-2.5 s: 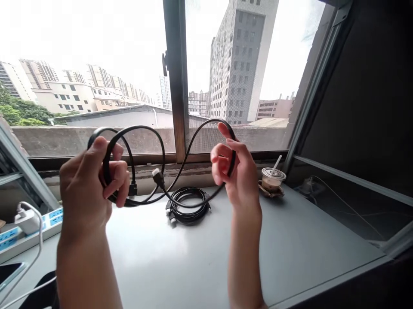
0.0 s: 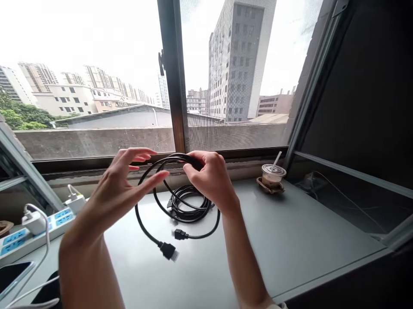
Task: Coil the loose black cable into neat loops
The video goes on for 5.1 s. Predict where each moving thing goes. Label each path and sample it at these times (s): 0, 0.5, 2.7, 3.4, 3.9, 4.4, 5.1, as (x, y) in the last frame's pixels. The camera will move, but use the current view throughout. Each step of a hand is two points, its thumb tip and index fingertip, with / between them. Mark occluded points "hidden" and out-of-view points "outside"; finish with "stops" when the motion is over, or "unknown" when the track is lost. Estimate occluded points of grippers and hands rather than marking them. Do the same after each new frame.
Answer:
black HDMI cable: (179, 199) (181, 178) (178, 158) (178, 161) (183, 165) (180, 169) (181, 173)
left hand: (164, 173)/(156, 158) (167, 161)/(167, 163) (189, 167)/(198, 173) (155, 156)/(156, 163) (168, 155)/(169, 167) (155, 146)/(151, 174) (161, 151)/(157, 174)
right hand: (186, 167)/(182, 170) (192, 168)/(177, 162) (191, 164)/(181, 165) (188, 154)/(202, 123) (192, 151)/(193, 130) (195, 145)/(193, 137) (193, 148)/(187, 140)

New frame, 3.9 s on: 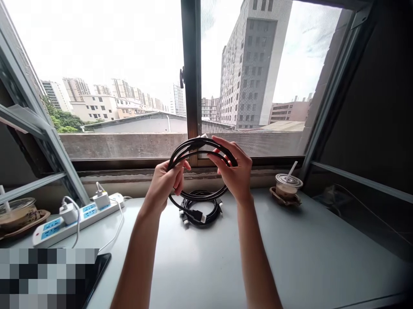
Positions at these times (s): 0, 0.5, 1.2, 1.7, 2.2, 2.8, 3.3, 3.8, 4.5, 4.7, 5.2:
black HDMI cable: (201, 169) (199, 173) (200, 176) (200, 177) (200, 178) (200, 176) (196, 177) (194, 182) (195, 186) (195, 186) (202, 165)
left hand: (188, 159)/(188, 170) (178, 150)/(174, 176) (183, 156)/(179, 176) (183, 158)/(183, 176) (184, 153)/(190, 148) (195, 157)/(187, 173) (192, 158)/(181, 174) (191, 161)/(176, 176) (189, 156)/(175, 177) (189, 155)/(177, 180) (195, 161)/(188, 174)
right hand: (210, 156)/(213, 138) (213, 151)/(212, 143) (212, 154)/(207, 146) (211, 155)/(205, 148) (211, 155)/(205, 149) (208, 155)/(206, 147) (204, 156)/(202, 149) (199, 162)/(196, 156) (191, 165)/(193, 159) (196, 161)/(197, 156) (234, 141)/(234, 142)

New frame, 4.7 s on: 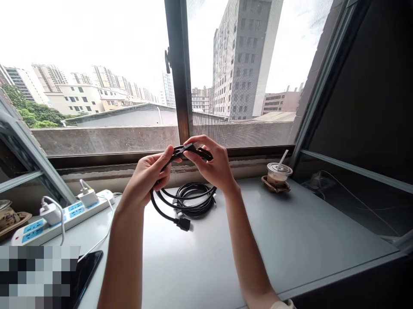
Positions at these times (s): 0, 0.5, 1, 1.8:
black HDMI cable: (183, 179) (191, 157) (190, 172) (196, 195)
left hand: (175, 146)/(165, 173) (183, 153)/(176, 167) (179, 157)/(167, 173) (183, 190)/(179, 189)
right hand: (183, 152)/(185, 147) (224, 130)/(225, 132) (201, 159)/(203, 150) (202, 184)/(203, 182)

